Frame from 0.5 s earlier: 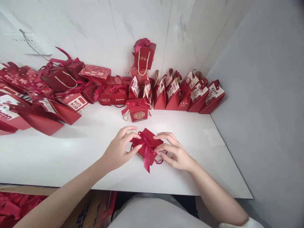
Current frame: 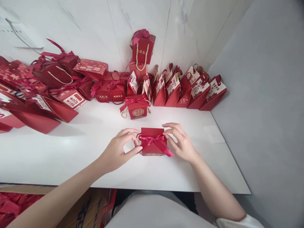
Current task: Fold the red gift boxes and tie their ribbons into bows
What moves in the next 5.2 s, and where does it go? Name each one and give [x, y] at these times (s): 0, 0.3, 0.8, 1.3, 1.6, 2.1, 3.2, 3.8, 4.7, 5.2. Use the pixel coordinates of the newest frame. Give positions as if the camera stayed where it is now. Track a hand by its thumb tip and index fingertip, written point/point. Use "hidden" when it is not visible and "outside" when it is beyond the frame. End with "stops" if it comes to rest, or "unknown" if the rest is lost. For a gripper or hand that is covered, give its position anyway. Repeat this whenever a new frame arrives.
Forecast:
left hand: [140, 146]/[137, 147] [153, 139]/[153, 137] [152, 141]/[154, 141] [146, 136]/[149, 131] [145, 136]/[141, 138] [145, 135]/[139, 139] unknown
right hand: [168, 136]/[163, 135] [164, 141]/[162, 141] [163, 139]/[165, 141] [169, 132]/[166, 130] [165, 138]/[165, 138] [165, 133]/[168, 138] [201, 128]/[207, 135] [169, 123]/[164, 126] [165, 140]/[165, 146] [160, 130]/[162, 135]

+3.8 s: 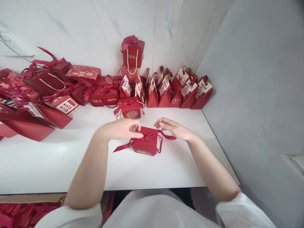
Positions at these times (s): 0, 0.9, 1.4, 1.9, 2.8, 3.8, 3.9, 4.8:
small red gift box with ribbon bow: [146, 141] [145, 141] [147, 138] [144, 136] [147, 133] [149, 134] stops
left hand: [142, 136]/[138, 133] [139, 139]/[134, 147] [140, 130]/[137, 137] [138, 129]/[136, 135] [137, 127]/[135, 134] [147, 129]/[147, 133] [147, 129]/[147, 132] [149, 127]/[149, 131]
right hand: [160, 124]/[156, 127] [156, 140]/[157, 146] [151, 131]/[154, 135] [152, 131]/[156, 137] [155, 127]/[159, 132] [159, 128]/[158, 135] [159, 129]/[157, 134] [163, 127]/[159, 132]

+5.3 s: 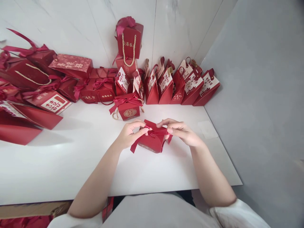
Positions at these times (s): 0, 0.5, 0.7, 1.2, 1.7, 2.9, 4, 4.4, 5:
left hand: [148, 129]/[148, 134] [149, 128]/[149, 134] [149, 128]/[151, 132] [149, 129]/[149, 127] [150, 131]/[146, 127] [154, 130]/[153, 130] [155, 137]/[157, 133] [152, 130]/[154, 135] [151, 134]/[153, 130]
right hand: [166, 130]/[164, 139] [160, 129]/[152, 127] [159, 130]/[153, 126] [159, 129]/[154, 130] [161, 128]/[158, 132] [158, 130]/[161, 129] [157, 133]/[156, 128] [155, 132]/[156, 132] [162, 131]/[160, 126]

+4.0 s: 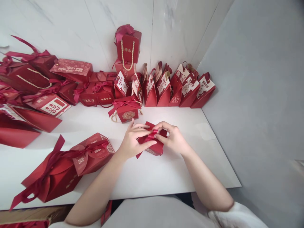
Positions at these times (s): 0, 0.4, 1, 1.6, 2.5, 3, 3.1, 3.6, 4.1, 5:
left hand: [154, 139]/[155, 135] [150, 132]/[152, 137] [149, 136]/[151, 132] [151, 138]/[144, 136] [147, 142]/[140, 148] [140, 146]/[136, 151] [140, 144]/[136, 151] [151, 141]/[153, 142] [149, 137]/[150, 136] [148, 132]/[149, 130]
right hand: [155, 135]/[154, 131] [154, 134]/[154, 134] [160, 133]/[158, 128] [164, 140]/[164, 137] [170, 136]/[171, 142] [165, 134]/[167, 141] [164, 136]/[164, 142] [161, 135]/[158, 137] [161, 132]/[159, 138] [157, 133]/[160, 129]

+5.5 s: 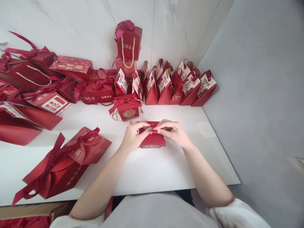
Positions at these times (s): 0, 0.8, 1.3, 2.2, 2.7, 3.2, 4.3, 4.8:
left hand: [153, 129]/[152, 128] [149, 128]/[152, 131] [151, 134]/[151, 130] [148, 134]/[148, 127] [144, 138]/[135, 145] [140, 134]/[137, 142] [147, 130]/[150, 130] [149, 132]/[152, 130]
right hand: [157, 131]/[155, 130] [153, 132]/[156, 132] [155, 135]/[151, 137] [157, 130]/[157, 126] [163, 125]/[164, 135] [165, 126]/[164, 131] [162, 134]/[161, 136] [157, 129]/[153, 129]

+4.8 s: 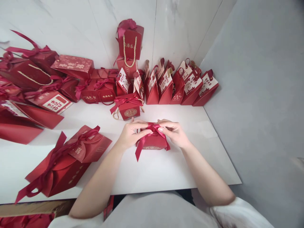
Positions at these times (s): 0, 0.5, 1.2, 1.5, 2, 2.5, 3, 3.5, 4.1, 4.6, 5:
left hand: [151, 131]/[153, 129] [145, 137]/[140, 144] [150, 131]/[153, 130] [153, 133]/[155, 133] [151, 128]/[154, 130] [151, 129]/[146, 127] [150, 129]/[152, 125] [153, 137]/[155, 131] [151, 130]/[149, 132] [151, 138]/[151, 133] [150, 137]/[151, 134]
right hand: [159, 129]/[155, 129] [164, 125]/[161, 135] [162, 127]/[158, 128] [159, 126]/[154, 124] [159, 125]/[156, 125] [156, 130]/[160, 127] [155, 133]/[156, 128] [154, 132]/[156, 131] [155, 138]/[153, 139] [155, 136]/[150, 138] unknown

